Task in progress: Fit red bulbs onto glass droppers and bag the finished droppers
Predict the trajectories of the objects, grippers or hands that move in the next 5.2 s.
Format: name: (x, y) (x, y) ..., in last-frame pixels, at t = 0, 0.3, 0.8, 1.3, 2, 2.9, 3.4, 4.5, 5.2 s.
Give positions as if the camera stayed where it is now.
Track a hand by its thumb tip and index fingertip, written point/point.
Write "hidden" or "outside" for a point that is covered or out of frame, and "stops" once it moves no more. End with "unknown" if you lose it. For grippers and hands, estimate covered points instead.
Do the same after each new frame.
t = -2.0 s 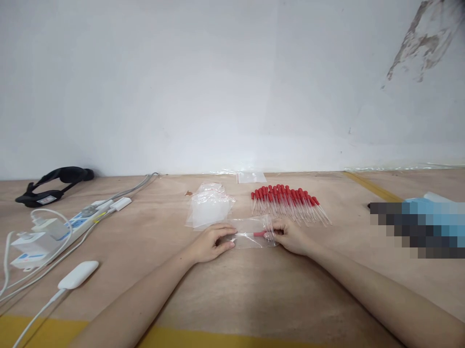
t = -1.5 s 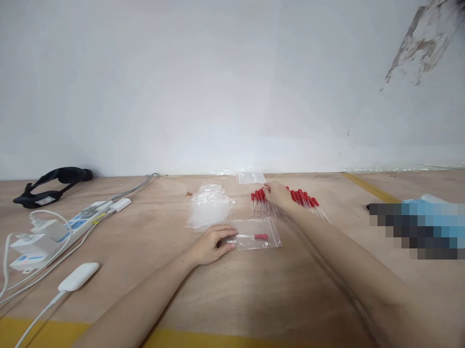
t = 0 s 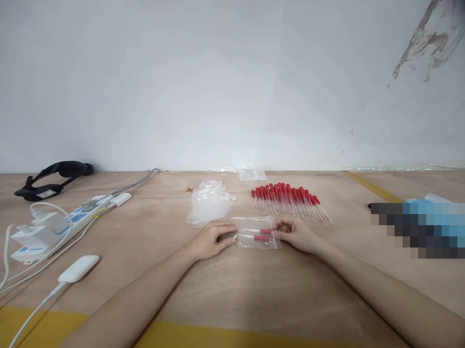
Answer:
glass dropper with red bulb: hidden hidden hidden (280, 181) (274, 222) (253, 228) stops
glass dropper with red bulb: hidden hidden hidden hidden hidden hidden hidden (264, 224) (254, 226)
right hand: (273, 233)/(275, 233) (273, 229)/(267, 232) (271, 186)/(271, 187) (278, 178)/(280, 177) (281, 222)/(284, 221) (281, 204)/(278, 204) (265, 187)/(266, 188) (271, 224)/(271, 222) (267, 222)/(268, 222)

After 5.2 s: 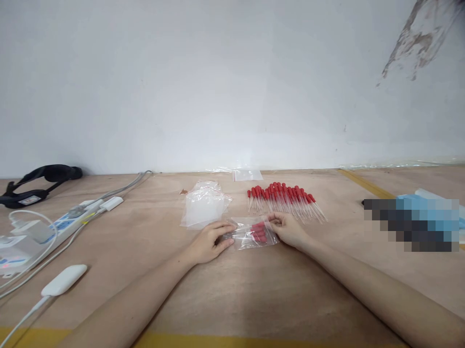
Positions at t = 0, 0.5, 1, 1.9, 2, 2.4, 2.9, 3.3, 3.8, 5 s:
clear zip bag: (253, 232) (253, 232) (253, 233) (253, 234) (252, 234) (251, 233) (252, 231) (253, 233) (257, 217) (229, 203)
clear zip bag: hidden hidden hidden hidden hidden hidden hidden hidden (206, 211) (240, 237)
glass dropper with red bulb: (252, 240) (253, 241) (252, 241) (252, 242) (252, 242) (252, 242) (252, 241) (253, 243) (257, 225) hidden
glass dropper with red bulb: (251, 235) (251, 236) (251, 237) (250, 238) (250, 238) (250, 238) (250, 237) (252, 238) (257, 220) hidden
glass dropper with red bulb: (251, 231) (250, 232) (250, 232) (249, 233) (249, 233) (249, 233) (249, 232) (250, 234) (256, 215) hidden
glass dropper with red bulb: (251, 227) (250, 227) (250, 228) (249, 229) (249, 229) (249, 229) (249, 228) (250, 229) (255, 211) hidden
glass dropper with red bulb: hidden hidden hidden (269, 220) (266, 222) (253, 226) (249, 224) (249, 225) (255, 207) hidden
left hand: (233, 241)/(240, 229) (232, 241)/(240, 230) (233, 241)/(239, 231) (232, 241)/(238, 226) (233, 241)/(239, 226) (233, 241)/(239, 225) (233, 241)/(239, 227) (233, 241)/(240, 228) (210, 213)/(205, 205) (234, 257)/(239, 234)
right hand: (264, 223)/(264, 223) (274, 197)/(274, 200) (268, 195)/(267, 192) (276, 219)/(280, 217) (274, 221)/(276, 218) (263, 219)/(264, 219) (267, 215)/(266, 222) (263, 226)/(266, 221) (269, 207)/(272, 212) (258, 195)/(260, 196)

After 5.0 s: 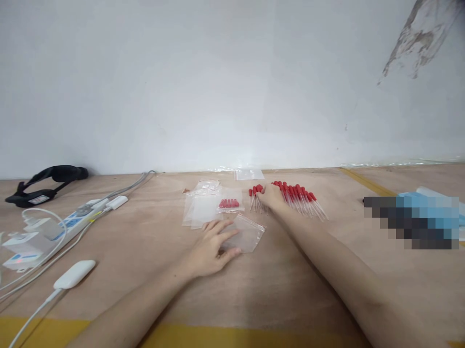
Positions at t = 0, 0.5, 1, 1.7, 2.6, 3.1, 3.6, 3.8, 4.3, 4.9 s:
clear zip bag: (242, 234) (246, 242) (249, 245) (255, 237) (259, 233) (256, 234) (257, 234) (257, 234) (258, 238) (262, 238)
glass dropper with red bulb: hidden hidden (287, 218) (273, 233) (270, 235) (265, 240) (260, 238) (259, 239) (258, 242) (259, 244)
left hand: (236, 252)/(240, 231) (238, 240)/(237, 225) (242, 261)/(249, 244) (259, 264)/(260, 227) (249, 250)/(253, 231) (249, 249)/(253, 236) (245, 250)/(250, 236) (246, 250)/(251, 238) (245, 254)/(250, 240) (244, 252)/(250, 243)
right hand: (259, 193)/(261, 194) (262, 190)/(262, 193) (287, 210)/(293, 203) (281, 231)/(280, 230) (277, 236)/(278, 233) (277, 240)/(276, 229) (274, 233)/(277, 234) (275, 236)/(277, 237) (277, 239)/(279, 235) (253, 192)/(256, 191)

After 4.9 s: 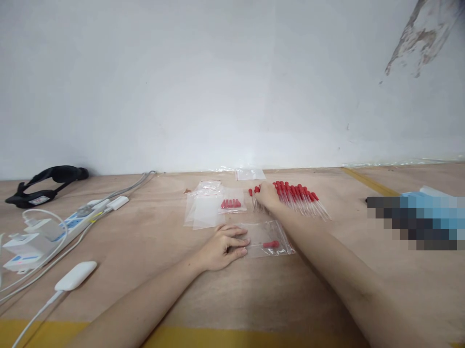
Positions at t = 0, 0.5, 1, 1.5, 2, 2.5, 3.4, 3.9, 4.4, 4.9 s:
glass dropper with red bulb: hidden (293, 198) (292, 221) (276, 236) (263, 241) (263, 242) (263, 241) (263, 242) stops
glass dropper with red bulb: hidden hidden hidden hidden hidden hidden (293, 219) (273, 236) (264, 235) (263, 239)
left hand: (247, 252)/(253, 243) (247, 253)/(254, 236) (247, 251)/(252, 230) (247, 252)/(251, 228) (247, 253)/(252, 238) (246, 249)/(252, 239) (247, 251)/(252, 231) (248, 252)/(252, 230) (248, 252)/(252, 232) (248, 250)/(250, 241)
right hand: (255, 191)/(258, 191) (290, 193)/(289, 197) (292, 217)/(298, 218) (284, 238)/(281, 236) (285, 216)/(285, 218) (262, 194)/(261, 193) (292, 216)/(300, 211) (281, 237)/(281, 234) (278, 237)/(277, 237) (280, 246)/(277, 239)

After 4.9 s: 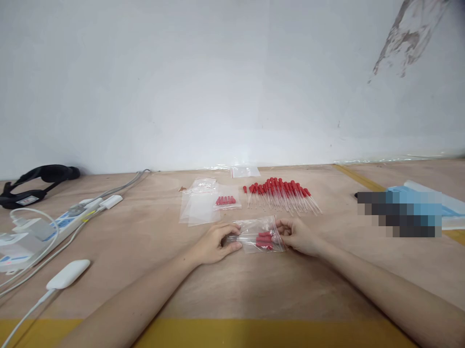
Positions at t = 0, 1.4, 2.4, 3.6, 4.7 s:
glass dropper with red bulb: hidden (294, 206) (254, 228) stops
left hand: (241, 244)/(243, 236) (240, 242)/(244, 229) stops
right hand: (272, 240)/(270, 233) (290, 200)/(302, 189) (269, 226)/(268, 227) unknown

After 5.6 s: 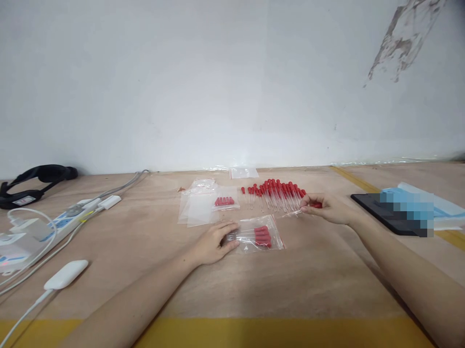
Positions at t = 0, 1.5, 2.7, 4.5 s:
clear zip bag: (257, 234) (254, 232) (258, 233) (221, 198)
glass dropper with red bulb: (304, 209) (265, 221) (251, 224) hidden
left hand: (238, 243)/(242, 226) (239, 243)/(243, 225) (238, 246)/(245, 228) (220, 220)/(223, 212)
right hand: (301, 211)/(302, 211) (270, 222)/(270, 220) (267, 220)/(269, 226) (246, 195)/(249, 191)

